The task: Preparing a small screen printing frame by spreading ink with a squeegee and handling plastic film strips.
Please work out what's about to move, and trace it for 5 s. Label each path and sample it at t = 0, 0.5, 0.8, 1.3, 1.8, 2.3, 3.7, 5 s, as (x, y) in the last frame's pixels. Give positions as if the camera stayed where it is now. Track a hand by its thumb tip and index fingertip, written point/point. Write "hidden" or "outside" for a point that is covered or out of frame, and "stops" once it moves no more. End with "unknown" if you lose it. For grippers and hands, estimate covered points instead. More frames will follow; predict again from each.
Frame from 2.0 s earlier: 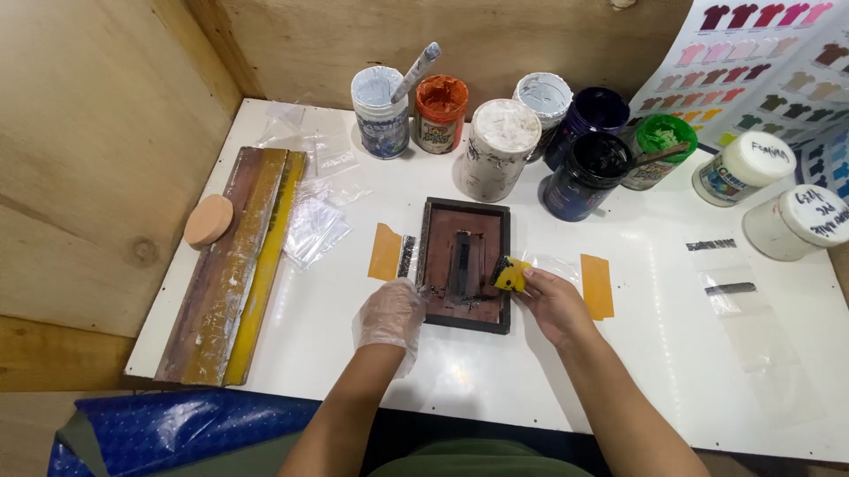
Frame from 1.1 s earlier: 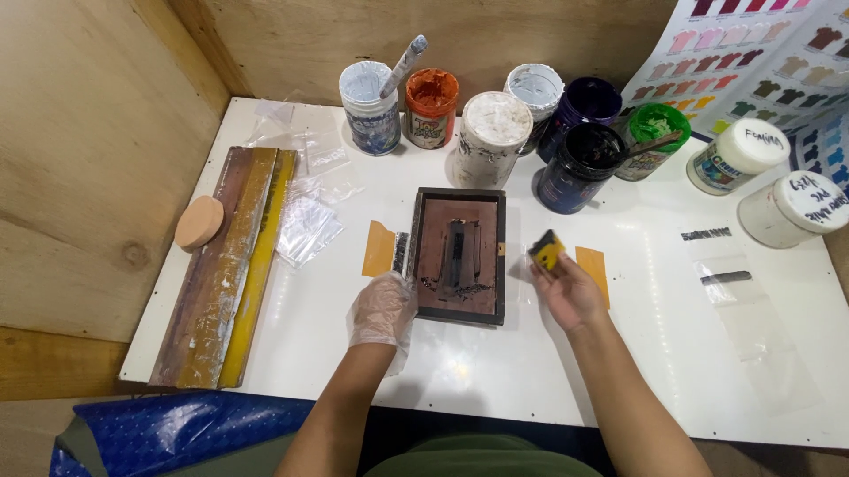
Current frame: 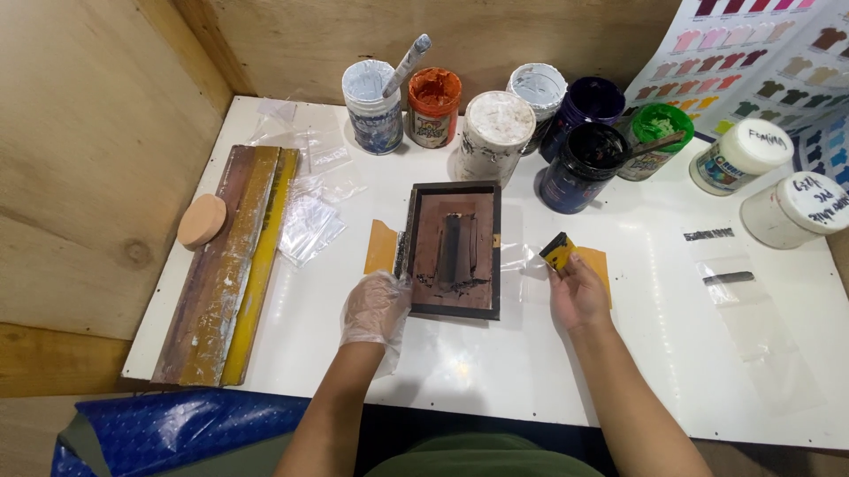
small dark wooden screen printing frame: (452, 249) (415, 227) (409, 224) (411, 220) (401, 214) (398, 215) (493, 258) (516, 273)
small yellow squeegee: (558, 252) (561, 249) (562, 247) (575, 246) (605, 250) (599, 254) (617, 290) (584, 311)
left hand: (409, 293)/(396, 296) (367, 288)/(360, 290) (366, 277)/(334, 287) (367, 275)/(337, 276) (361, 281)/(334, 273) (356, 284)/(332, 274) (446, 303)/(438, 309) (476, 319)/(464, 322)
right hand: (575, 253)/(568, 243) (577, 250)/(570, 241) (577, 248)/(571, 239) (593, 247)/(583, 237) (623, 254)/(612, 242) (612, 250)/(601, 237) (632, 281)/(616, 276) (597, 296)/(584, 299)

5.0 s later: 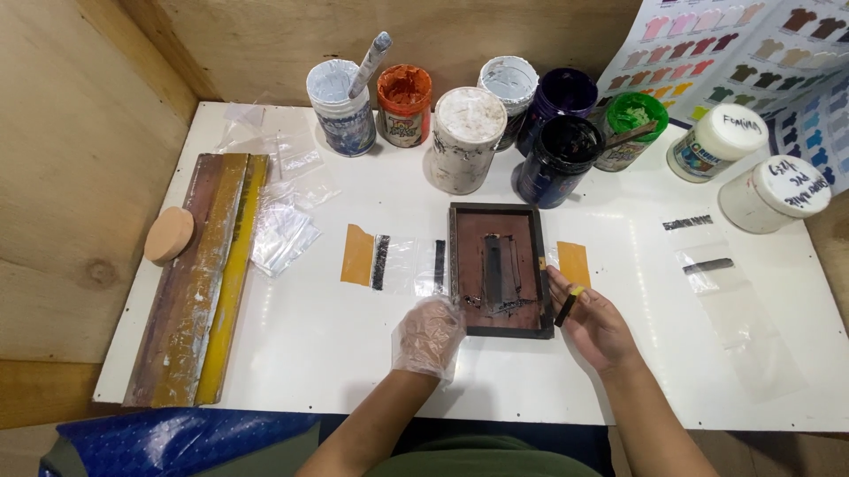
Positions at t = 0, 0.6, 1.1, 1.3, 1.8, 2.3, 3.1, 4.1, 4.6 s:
small dark wooden screen printing frame: (499, 269) (498, 270) (497, 267) (500, 269) (532, 271) (499, 271) stops
small yellow squeegee: (568, 305) (569, 305) (566, 308) (571, 308) (614, 318) (565, 311) (556, 310) (662, 277) (576, 286)
left hand: (462, 318)/(450, 321) (466, 317)/(453, 319) (464, 317)/(450, 320) (466, 317)/(453, 319) (500, 328)/(503, 339) (468, 322)/(451, 325) (457, 320)/(442, 323) (489, 322)/(472, 293) (463, 324)/(434, 286)
right hand: (580, 289)/(568, 293) (580, 289)/(569, 293) (579, 291)/(567, 294) (581, 292)/(570, 296) (623, 307)/(612, 303) (577, 303)/(566, 299) (570, 298)/(564, 303) (681, 284)/(668, 273) (594, 288)/(572, 272)

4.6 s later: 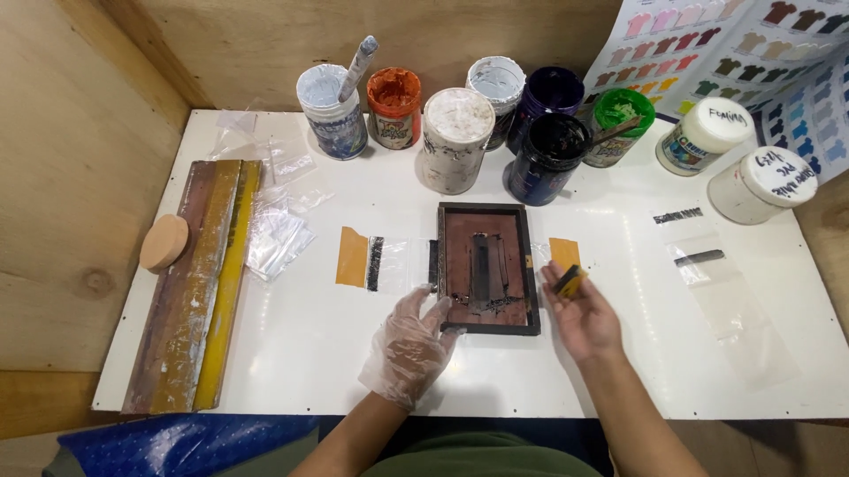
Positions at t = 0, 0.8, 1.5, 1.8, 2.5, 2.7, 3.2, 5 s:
small yellow squeegee: (569, 281) (545, 297) (547, 266) (489, 234) (483, 251) (485, 229) (480, 245) (500, 253)
left hand: (458, 322)/(429, 285) (457, 315)/(448, 298) (473, 329)/(448, 294) (451, 321)/(441, 294) (453, 317)/(450, 299) (452, 318)/(450, 299) (449, 319)/(444, 295) (441, 338)/(448, 314)
right hand: (587, 282)/(565, 267) (563, 291)/(552, 281) (565, 257)/(559, 254) (499, 235)/(496, 225) (486, 259)/(486, 262) (495, 233)/(494, 230) (501, 251)/(494, 258) (507, 247)/(510, 241)

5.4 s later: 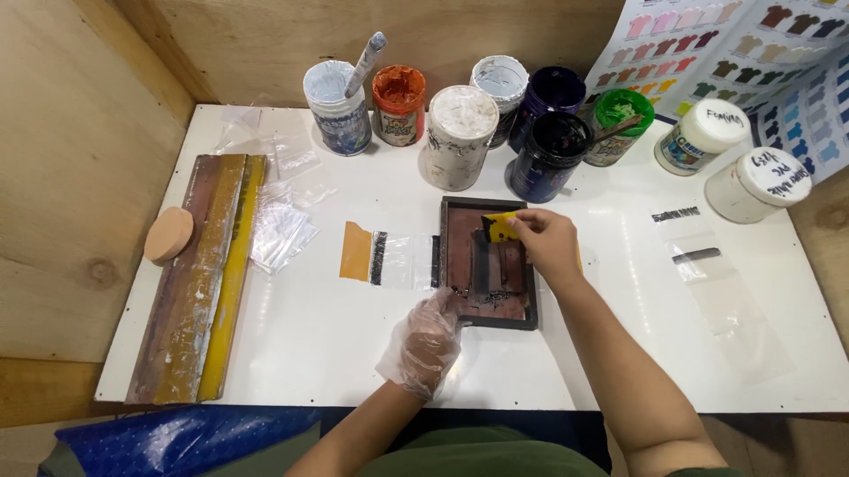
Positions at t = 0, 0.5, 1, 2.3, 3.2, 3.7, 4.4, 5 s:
small dark wooden screen printing frame: (487, 262) (544, 255) (593, 283) (539, 264) (538, 266) stops
small yellow squeegee: (500, 227) (585, 238) (646, 271) (575, 245) (597, 243) (601, 247) (598, 250) (591, 250)
left hand: (462, 318)/(457, 296) (513, 314)/(512, 310) (540, 360)/(557, 344) (524, 313)/(510, 312) (521, 319)/(511, 317) (523, 315)/(510, 313) (520, 323)/(513, 322) (517, 325)/(511, 319)
right hand: (512, 219)/(511, 217) (605, 238)/(605, 232) (665, 271)/(665, 268) (593, 240)/(589, 236) (612, 240)/(602, 236) (618, 243)/(608, 237) (615, 247)/(606, 241) (608, 246)/(601, 242)

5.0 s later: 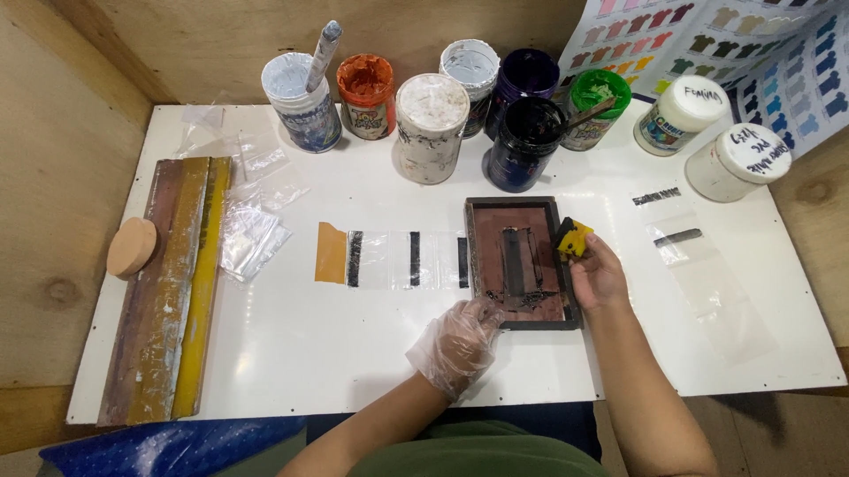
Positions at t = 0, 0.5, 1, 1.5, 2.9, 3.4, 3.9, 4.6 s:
small dark wooden screen printing frame: (520, 262) (520, 261) (519, 262) (518, 261) (518, 259) (523, 259) (587, 287) (574, 266)
small yellow squeegee: (572, 238) (568, 237) (520, 234) (512, 240) (519, 292) (553, 239) (660, 263) (673, 257)
left hand: (501, 318)/(495, 312) (502, 319)/(493, 313) (503, 325)/(494, 322) (499, 330)/(490, 327) (497, 329)/(488, 327) (499, 330)/(489, 323) (524, 357)/(544, 352) (527, 325)/(539, 318)
right hand: (588, 234)/(581, 229) (586, 234)/(580, 230) (526, 237)/(534, 232) (508, 247)/(511, 243) (527, 296)/(525, 289) (567, 239)/(571, 229) (681, 266)/(679, 263) (696, 260)/(688, 252)

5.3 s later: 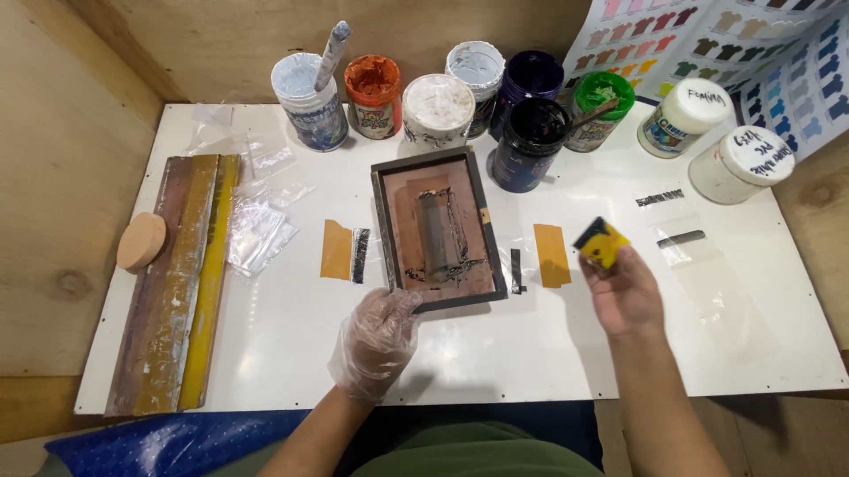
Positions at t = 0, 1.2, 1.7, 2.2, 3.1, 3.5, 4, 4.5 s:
small dark wooden screen printing frame: (438, 231) (242, 264) (215, 286) (224, 290) (213, 295) stops
small yellow squeegee: (601, 244) (343, 263) (293, 282) (240, 321) (255, 331) (260, 326) stops
left hand: (413, 310)/(419, 299) (230, 345)/(233, 330) (207, 374)/(207, 356) (211, 379)/(208, 360) (207, 372)/(204, 359) (190, 378)/(166, 367) (364, 306)/(375, 290) (425, 284)/(432, 270)
right hand: (627, 248)/(615, 240) (355, 255)/(356, 250) (303, 278)/(308, 271) (253, 318)/(248, 309) (277, 346)/(245, 332) (297, 332)/(269, 312) (542, 249)/(544, 231) (534, 242)/(532, 238)

